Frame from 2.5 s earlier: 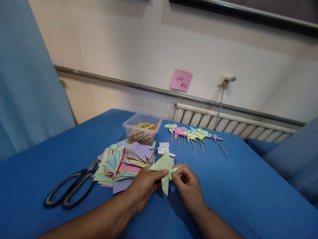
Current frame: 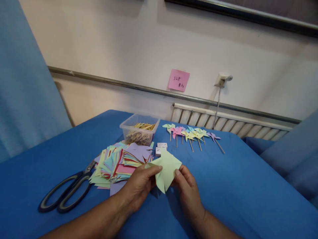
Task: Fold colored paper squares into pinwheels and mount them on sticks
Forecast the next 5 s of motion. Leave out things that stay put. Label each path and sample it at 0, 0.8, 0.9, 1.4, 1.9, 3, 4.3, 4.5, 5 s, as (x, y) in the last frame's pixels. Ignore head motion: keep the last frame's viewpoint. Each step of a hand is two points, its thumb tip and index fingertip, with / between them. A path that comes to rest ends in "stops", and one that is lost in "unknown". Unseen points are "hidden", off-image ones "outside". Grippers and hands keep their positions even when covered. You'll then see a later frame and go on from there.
light green paper pinwheel: (165, 169) (165, 171) (165, 172) (165, 174) (166, 174) (171, 173) (164, 168) (165, 172) (166, 173)
left hand: (163, 167)/(166, 165) (165, 171)/(166, 173) (166, 172)/(167, 174) (168, 174)/(167, 174) (165, 175)/(168, 175) (171, 175)/(171, 173) (163, 168)/(165, 169) (167, 172)/(167, 172) (169, 174)/(167, 174)
right hand: (176, 170)/(171, 167) (169, 176)/(169, 182) (169, 176)/(171, 181) (168, 176)/(172, 182) (179, 167)/(179, 161) (171, 171)/(169, 168) (170, 177)/(168, 180) (170, 175)/(171, 178) (169, 175)/(173, 181)

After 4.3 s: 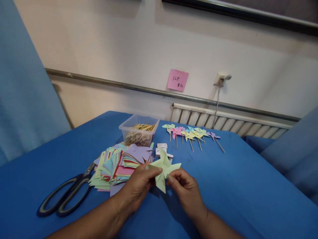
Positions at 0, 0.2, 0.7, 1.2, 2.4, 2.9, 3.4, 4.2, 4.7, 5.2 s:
light green paper pinwheel: (164, 169) (165, 172) (166, 174) (166, 180) (169, 175) (167, 174) (178, 211) (174, 190) (171, 184) (175, 192)
left hand: (164, 169)/(165, 170) (167, 173)/(167, 172) (169, 175)/(168, 175) unknown
right hand: (170, 178)/(168, 181) (170, 175)/(172, 179) (169, 176)/(173, 181) (171, 176)/(170, 177) (169, 176)/(166, 172) (179, 165)/(176, 165) (171, 153)/(170, 152) (166, 160)/(164, 161) (165, 156)/(164, 158) (165, 163)/(163, 163)

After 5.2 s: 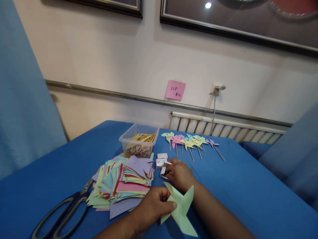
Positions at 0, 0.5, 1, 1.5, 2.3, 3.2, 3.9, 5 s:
light green paper pinwheel: (180, 207) (181, 208) (181, 207) (181, 207) (177, 200) (172, 186) stops
left hand: (180, 207)/(175, 208) (180, 209)/(177, 211) (179, 208)/(176, 209) (179, 207)/(176, 208) (177, 197)/(176, 200) (172, 184)/(171, 190) (172, 183)/(169, 188) (171, 183)/(168, 188)
right hand: (167, 175)/(165, 174) (165, 174)/(164, 173) (166, 171)/(164, 171) (166, 174)/(163, 173) (183, 175)/(181, 175) (192, 185)/(191, 189) (192, 184)/(191, 187) (192, 183)/(191, 185)

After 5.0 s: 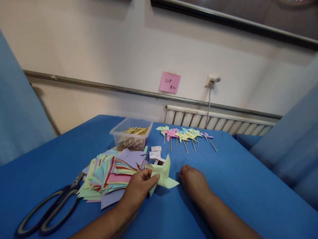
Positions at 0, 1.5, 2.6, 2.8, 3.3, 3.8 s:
right hand: (184, 175)/(183, 176) (186, 174)/(184, 176) (167, 181)/(162, 182) (168, 180)/(164, 182) (168, 179)/(166, 182) (169, 180)/(167, 182)

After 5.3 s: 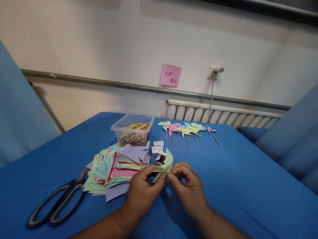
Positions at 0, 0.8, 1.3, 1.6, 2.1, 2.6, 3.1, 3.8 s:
light green paper pinwheel: (165, 166) (167, 172) (168, 173) (168, 175) (169, 174) (169, 176) (170, 173) (169, 173)
right hand: (170, 175)/(170, 179) (171, 176)/(169, 168) (169, 179)/(167, 177) (169, 181)/(167, 178) (170, 180)/(168, 176) (170, 181)/(167, 175) (171, 178)/(169, 180) (168, 176)/(166, 174)

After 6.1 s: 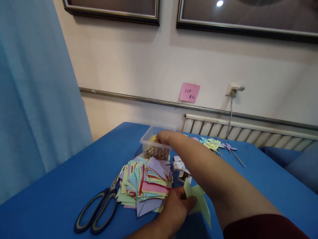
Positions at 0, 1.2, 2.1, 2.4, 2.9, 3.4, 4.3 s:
light green paper pinwheel: (198, 200) (189, 185) (197, 171) (198, 172) stops
thin wooden stick: hidden (198, 152) (208, 193) (207, 194) (207, 197) stops
left hand: (198, 200)/(200, 200) (190, 186)/(190, 184) (202, 173)/(197, 174) (201, 174)/(197, 177) (200, 175)/(196, 178) stops
right hand: (156, 139)/(157, 137) (197, 145)/(196, 136) (205, 175)/(201, 182) (204, 176)/(200, 183) (204, 180)/(201, 185) stops

